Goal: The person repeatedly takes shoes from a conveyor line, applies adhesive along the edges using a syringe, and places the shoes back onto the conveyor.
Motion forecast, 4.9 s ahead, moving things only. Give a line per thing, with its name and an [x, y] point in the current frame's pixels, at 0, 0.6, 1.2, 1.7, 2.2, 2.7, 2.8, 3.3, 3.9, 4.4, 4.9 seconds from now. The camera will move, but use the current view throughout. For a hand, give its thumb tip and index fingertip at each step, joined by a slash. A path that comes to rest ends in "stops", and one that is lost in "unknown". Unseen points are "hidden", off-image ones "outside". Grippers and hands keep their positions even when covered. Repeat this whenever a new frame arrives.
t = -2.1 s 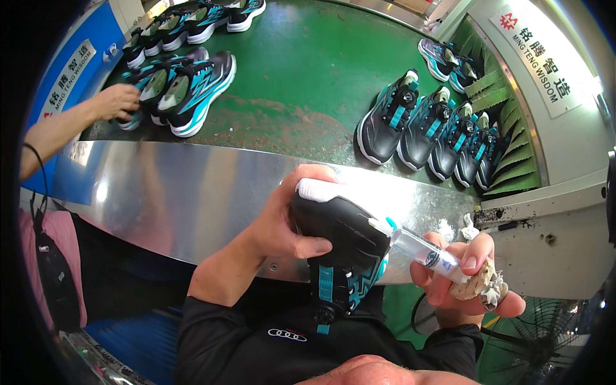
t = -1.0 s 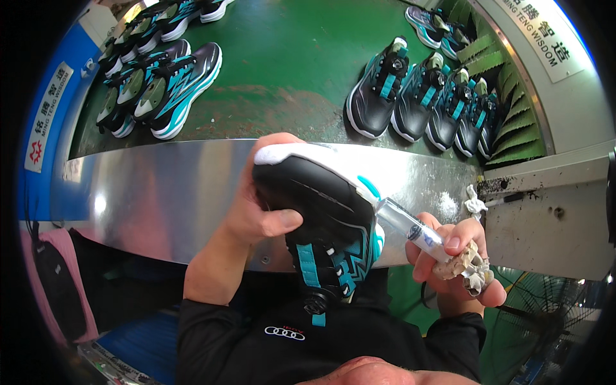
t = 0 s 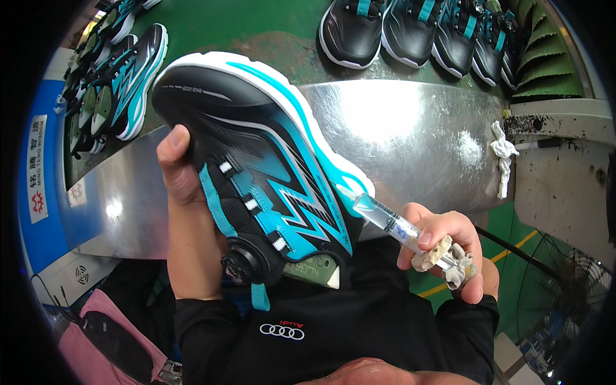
clear adhesive syringe with wrapped plunger: [402, 231] [406, 247] [398, 243] [380, 229] [366, 240] [368, 256] [368, 266] [427, 310] [463, 308] [444, 301] [433, 292]
black and teal sneaker: [265, 173] [270, 176] [254, 177] [230, 189] [244, 211] [276, 210] [279, 212] [310, 217] [355, 209] [366, 190] [360, 174]
left hand: [164, 134]/[218, 88] [175, 103]/[211, 85] [161, 115]/[184, 106] [146, 188]/[154, 167] [187, 272]/[183, 237] [263, 302]/[270, 249] [269, 303]/[278, 249] [327, 293]/[355, 260] [383, 251]/[399, 239] [401, 230]/[418, 216] [392, 222]/[428, 213]
right hand: [478, 314]/[415, 241] [462, 320]/[418, 262] [444, 314]/[411, 257] [404, 304]/[388, 246] [389, 313]/[374, 257] [392, 334]/[375, 276] [396, 341]/[376, 286] [440, 383]/[432, 332] [445, 382]/[460, 333] [415, 353]/[435, 325] [404, 332]/[420, 317]

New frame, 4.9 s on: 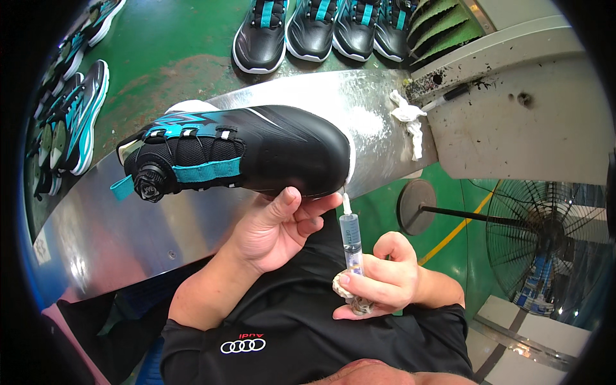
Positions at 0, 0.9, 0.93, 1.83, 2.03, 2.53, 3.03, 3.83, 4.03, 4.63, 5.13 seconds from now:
clear adhesive syringe with wrapped plunger: [353, 254] [332, 146] [331, 145] [335, 150] [334, 150] [331, 148] [361, 153] [349, 175] [353, 163] [235, 190] [223, 188]
black and teal sneaker: [236, 152] [166, 111] [168, 93] [229, 32] stops
black and teal sneaker: [84, 117] [84, 117] [84, 117] [87, 111] [91, 107] [133, 165] [135, 181] [169, 183] [187, 190] [182, 210] [177, 212]
left hand: [275, 188]/[314, 176] [144, 165]/[158, 146] [148, 138]/[160, 124] [83, 148]/[67, 141] [92, 123]/[73, 114] [141, 235]/[94, 198] [97, 138]/[105, 127] [98, 166]/[126, 113] [138, 181]/[140, 111] [176, 222]/[146, 140] [169, 223]/[142, 137]
right hand: [341, 304]/[344, 281] [312, 197]/[324, 159] [312, 197]/[325, 158] [310, 200]/[327, 158] [310, 200]/[328, 159] [311, 198]/[325, 159] [338, 192]/[357, 147] [365, 234]/[336, 153] [472, 256]/[373, 159] [497, 294]/[235, 202] [482, 320]/[229, 199]

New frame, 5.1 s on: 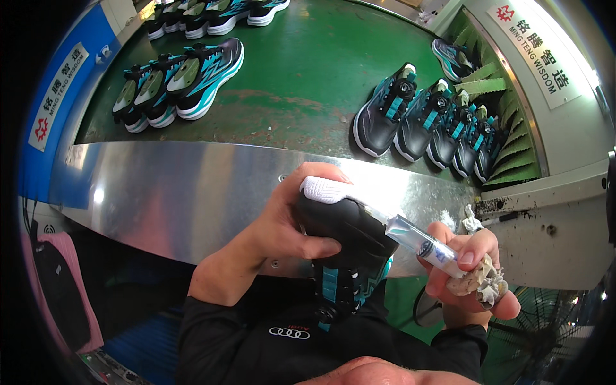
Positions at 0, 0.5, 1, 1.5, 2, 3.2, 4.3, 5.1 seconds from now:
clear adhesive syringe with wrapped plunger: [436, 253] [435, 253] [416, 246] [405, 266] [403, 285] [383, 271] [385, 294] [436, 331]
black and teal sneaker: [345, 246] [347, 233] [349, 212] [346, 208] [333, 214] [268, 227] [335, 251] [357, 247]
left hand: [334, 252]/[340, 177] [321, 232]/[323, 155] [301, 183]/[312, 137] [276, 149]/[311, 142] [269, 134]/[301, 136] [190, 197]/[203, 186] [302, 319]/[307, 280] [364, 303]/[382, 293]
right hand: [518, 318]/[462, 262] [498, 320]/[448, 259] [469, 313]/[429, 254] [450, 320]/[411, 273] [441, 337]/[412, 294] [400, 325]/[392, 281] [402, 347]/[389, 304] [446, 384]/[440, 341]

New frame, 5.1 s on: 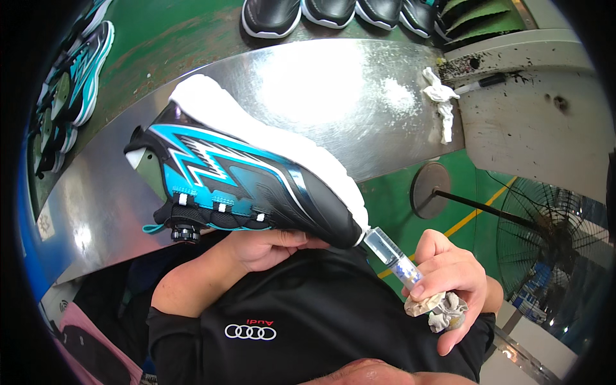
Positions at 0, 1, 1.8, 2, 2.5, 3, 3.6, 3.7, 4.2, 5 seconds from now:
clear adhesive syringe with wrapped plunger: [406, 271] [392, 244] [416, 238] [390, 152] [356, 118] [367, 121] [355, 118] [357, 118] [379, 126] [402, 120]
black and teal sneaker: [245, 168] [283, 130] [256, 133] [209, 185] [193, 26] outside stops
black and teal sneaker: [87, 75] [87, 75] [87, 75] [87, 75] [87, 75] [87, 75] [99, 59] [96, 73] [167, 148] [153, 136]
left hand: [298, 237]/[321, 216] [322, 174]/[349, 157] [311, 192]/[341, 170] [229, 269]/[255, 218] [162, 77]/[174, 68] [162, 55]/[163, 58] [96, 78]/[78, 68] [84, 100]/[70, 83] [128, 217]/[98, 170] [111, 101]/[125, 45]
right hand: [432, 353]/[410, 294] [373, 297]/[383, 272] [370, 282]/[400, 264] [358, 206]/[384, 163] [335, 165]/[350, 127] [340, 170]/[358, 129] [333, 167]/[350, 126] [334, 167]/[351, 126] [354, 179]/[372, 133] [423, 195]/[406, 121]

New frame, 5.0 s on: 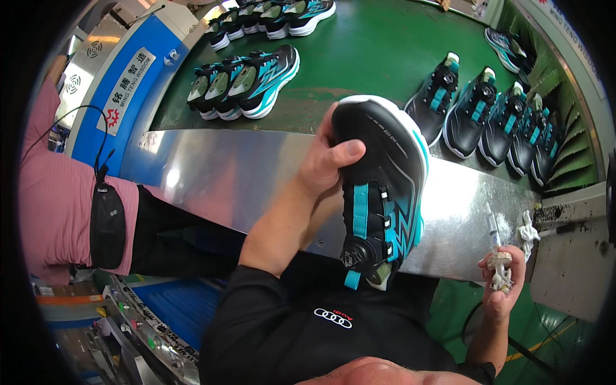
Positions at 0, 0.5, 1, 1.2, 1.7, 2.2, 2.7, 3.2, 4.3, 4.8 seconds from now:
clear adhesive syringe with wrapped plunger: [497, 245] [464, 236] [438, 226] [446, 229] [448, 227] [434, 238] [433, 268] [429, 277] [407, 260] [404, 274]
black and teal sneaker: [383, 188] [344, 193] [327, 195] [329, 193] [352, 181] [360, 183] [358, 191] [349, 197] [319, 224] [343, 230]
left hand: [363, 145]/[369, 107] [346, 202]/[357, 143] [350, 221]/[360, 153] [348, 212]/[356, 148] [331, 168]/[351, 126] [312, 133]/[346, 120] [310, 116]/[342, 117] [310, 115]/[336, 116] [258, 251]/[266, 227] [304, 301]/[323, 265]
right hand: [490, 295]/[498, 247] [545, 320]/[491, 242] [535, 309]/[468, 232] [527, 331]/[463, 233] [501, 318]/[458, 234] [476, 309]/[443, 243] [464, 334]/[436, 277] [450, 340]/[434, 285] [404, 322]/[409, 273] [403, 340]/[406, 287]

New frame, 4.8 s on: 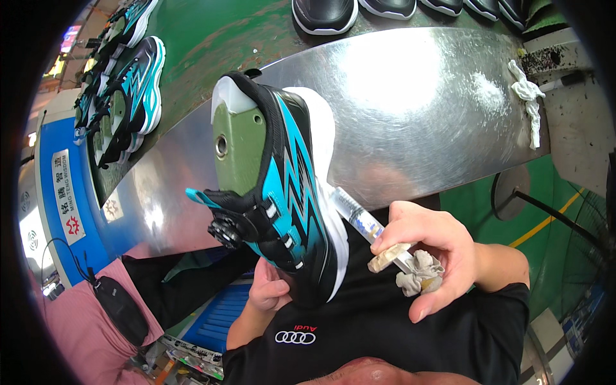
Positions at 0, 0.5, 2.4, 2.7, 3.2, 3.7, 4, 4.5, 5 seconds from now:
clear adhesive syringe with wrapped plunger: [370, 226] [438, 296] [467, 121] [446, 117] [455, 113] [450, 119] [442, 119] [498, 138] [503, 149]
black and teal sneaker: [277, 193] [300, 195] [272, 178] [257, 5] outside stops
black and teal sneaker: [140, 89] [140, 89] [140, 89] [140, 89] [140, 89] [156, 72] [178, 120] [237, 134] [252, 119]
left hand: [285, 289]/[290, 233] [334, 273]/[359, 234] [259, 261]/[270, 209] [249, 36]/[256, 35] [171, 103]/[170, 103] [159, 79]/[138, 76] [171, 174]/[139, 150] [164, 114]/[168, 103] [180, 76]/[187, 40]
right hand: [403, 318]/[377, 250] [455, 382]/[441, 326] [434, 180]/[455, 129] [421, 176]/[441, 124] [425, 179]/[446, 128] [422, 179]/[444, 127] [420, 178]/[438, 127] [478, 174]/[493, 130] [504, 218]/[499, 141]

